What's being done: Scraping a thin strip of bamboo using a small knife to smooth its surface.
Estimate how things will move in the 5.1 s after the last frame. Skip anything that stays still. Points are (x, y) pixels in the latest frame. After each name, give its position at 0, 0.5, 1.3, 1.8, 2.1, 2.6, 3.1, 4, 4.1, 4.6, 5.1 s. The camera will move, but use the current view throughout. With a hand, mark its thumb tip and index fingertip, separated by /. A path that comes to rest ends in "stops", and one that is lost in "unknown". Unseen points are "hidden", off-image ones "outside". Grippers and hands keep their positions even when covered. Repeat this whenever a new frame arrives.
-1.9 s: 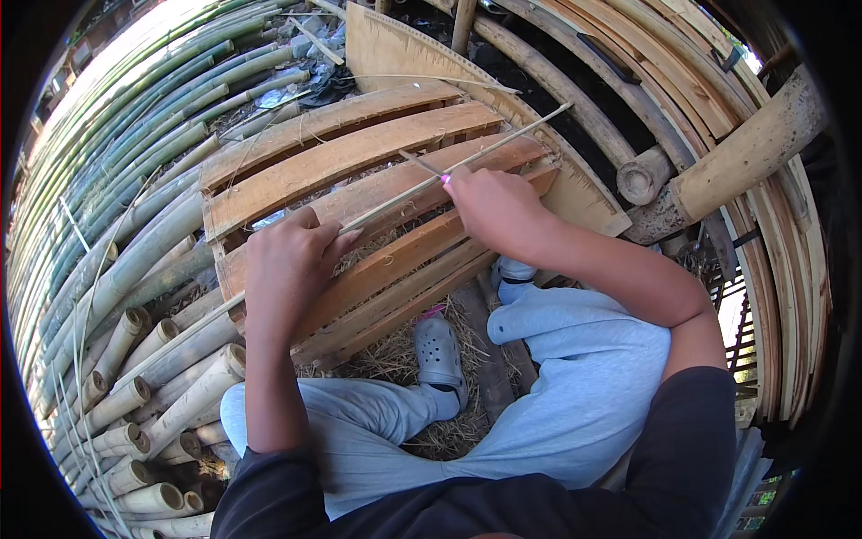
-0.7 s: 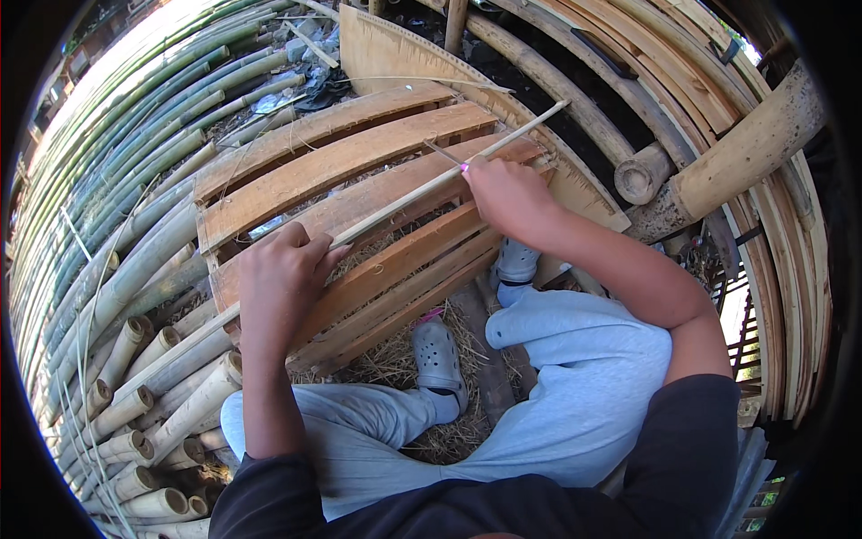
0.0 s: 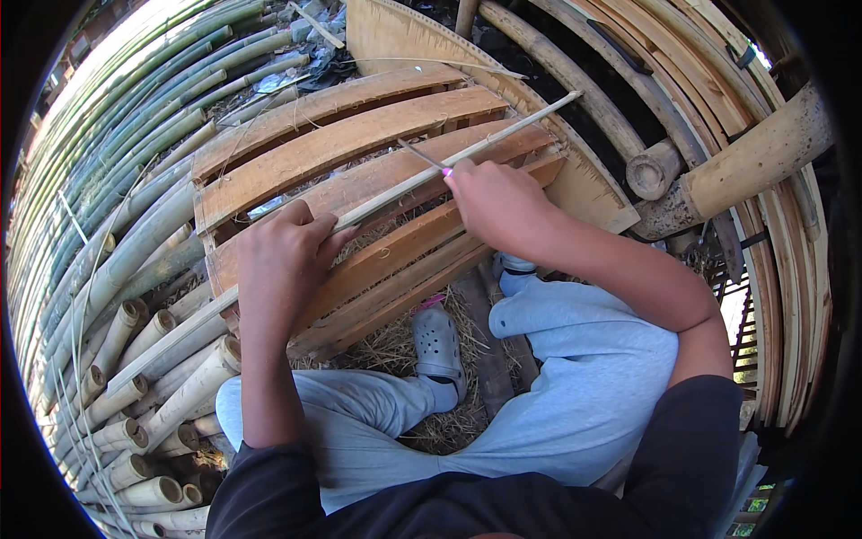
thin bamboo strip: (346, 220) (349, 217) (357, 215) (355, 217) (355, 218) (346, 221) (341, 217) (330, 228) (340, 219) (348, 218) (329, 229)
small knife with pink handle: (436, 164) (445, 173) (494, 142) (458, 162) (507, 132) (391, 202) (384, 198) (526, 139) (506, 138) (470, 150) (426, 177)
right hand: (452, 181)/(473, 191) (475, 180)/(493, 189) (497, 158)/(512, 170) (476, 172)/(495, 185) (506, 149)/(522, 165) (407, 216)/(434, 219) (401, 210)/(430, 217) (520, 156)/(537, 169) (507, 155)/(523, 171) (470, 162)/(489, 174) (447, 182)/(471, 189)

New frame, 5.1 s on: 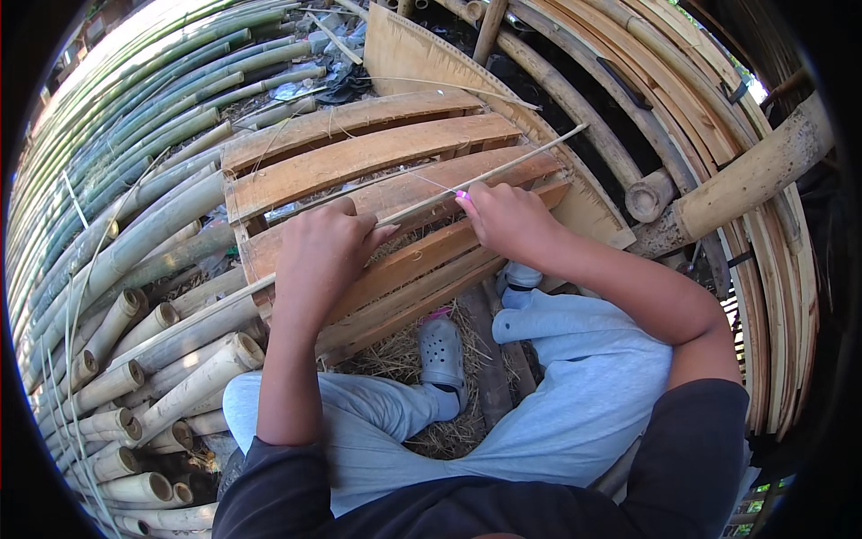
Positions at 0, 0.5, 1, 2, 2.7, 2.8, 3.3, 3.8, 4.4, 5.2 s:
thin bamboo strip: (364, 230) (367, 219) (377, 221) (381, 227) (376, 222) (377, 219) (376, 220) (376, 219) (379, 223) (382, 221)
small knife with pink handle: (451, 191) (532, 155) (457, 190) (497, 174) (449, 190) (438, 197) (439, 195) (443, 191) (502, 169) (528, 150)
right hand: (471, 197)/(491, 205) (544, 168)/(547, 176) (469, 198)/(487, 209) (499, 182)/(516, 192) (470, 195)/(489, 206) (460, 201)/(481, 211) (462, 199)/(482, 207) (464, 194)/(483, 201) (510, 185)/(523, 191) (533, 176)/(536, 175)

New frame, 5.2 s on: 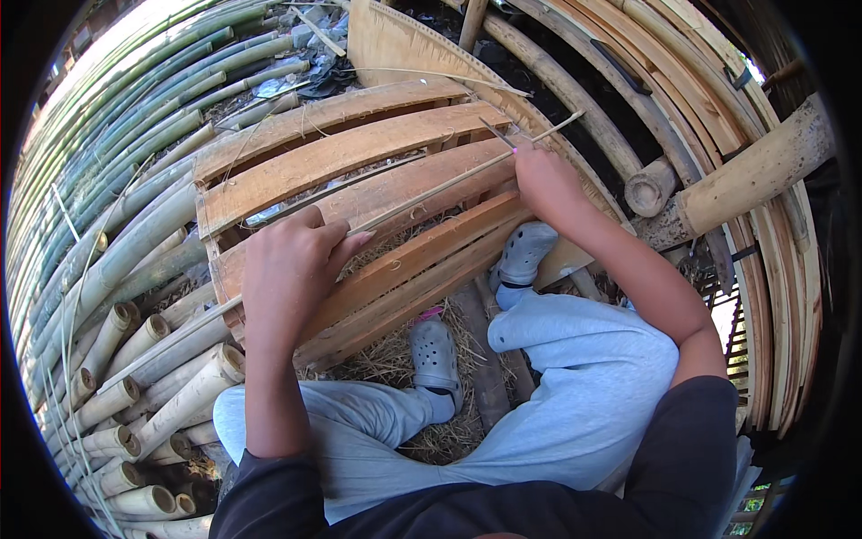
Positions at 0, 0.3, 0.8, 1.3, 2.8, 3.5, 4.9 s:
small knife with pink handle: (508, 143) (435, 192) (441, 178) (486, 157) (431, 190) (449, 190) (515, 156)
right hand: (515, 170)/(518, 168) (477, 207)/(479, 201) (476, 196)/(480, 195) (500, 178)/(506, 178) (460, 213)/(464, 210) (469, 211)/(476, 209) (518, 181)/(524, 183)

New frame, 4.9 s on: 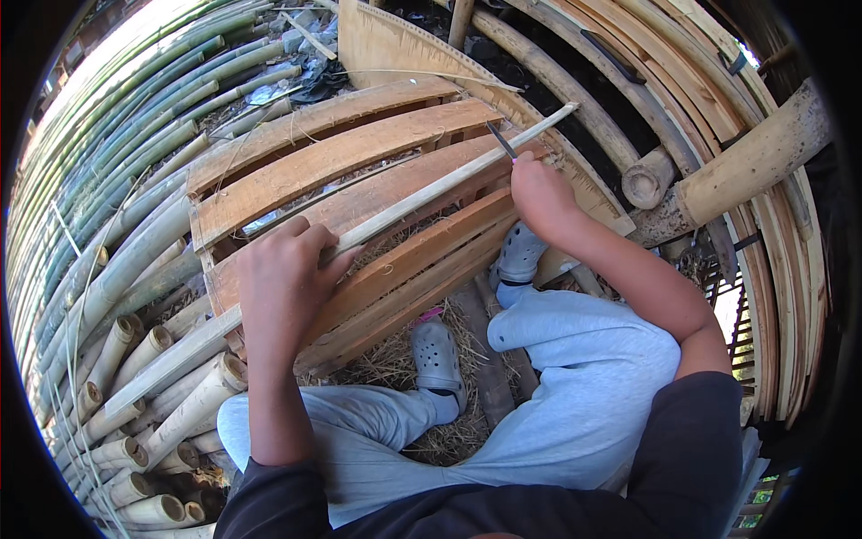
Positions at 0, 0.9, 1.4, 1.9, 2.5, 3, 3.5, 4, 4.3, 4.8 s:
small knife with pink handle: (510, 151) (474, 163) (524, 148) (509, 151) (459, 172) (465, 171) (503, 157) (497, 156) (436, 191) (489, 154)
right hand: (514, 177)/(521, 179) (489, 184)/(497, 185) (527, 170)/(534, 174) (515, 169)/(522, 173) (474, 202)/(480, 199) (481, 201)/(485, 193) (500, 179)/(511, 183) (508, 178)/(514, 179) (466, 193)/(481, 198) (505, 166)/(515, 172)

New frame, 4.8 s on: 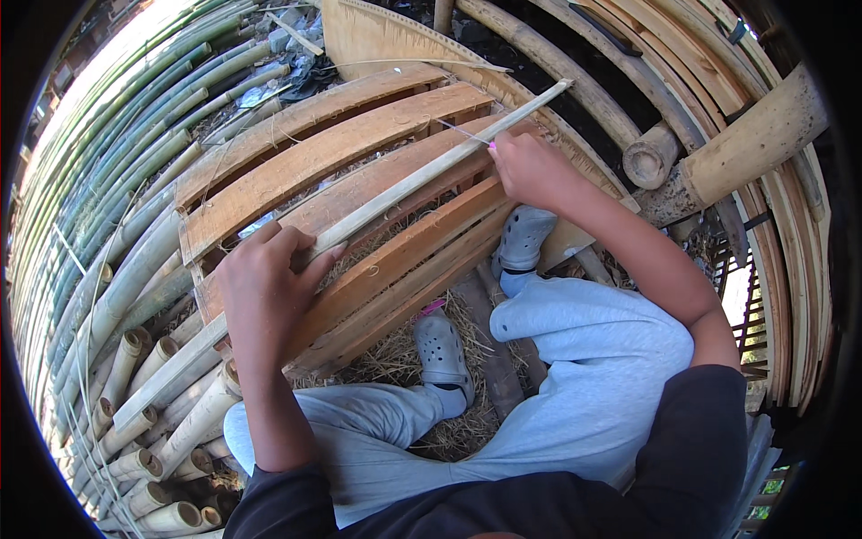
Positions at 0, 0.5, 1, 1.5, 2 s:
small knife with pink handle: (482, 140) (499, 126) (493, 132) (522, 118) (494, 139)
right hand: (499, 151)/(511, 157) (500, 141)/(514, 152) (506, 140)/(521, 147) (525, 132)/(539, 142) (506, 141)/(517, 150)

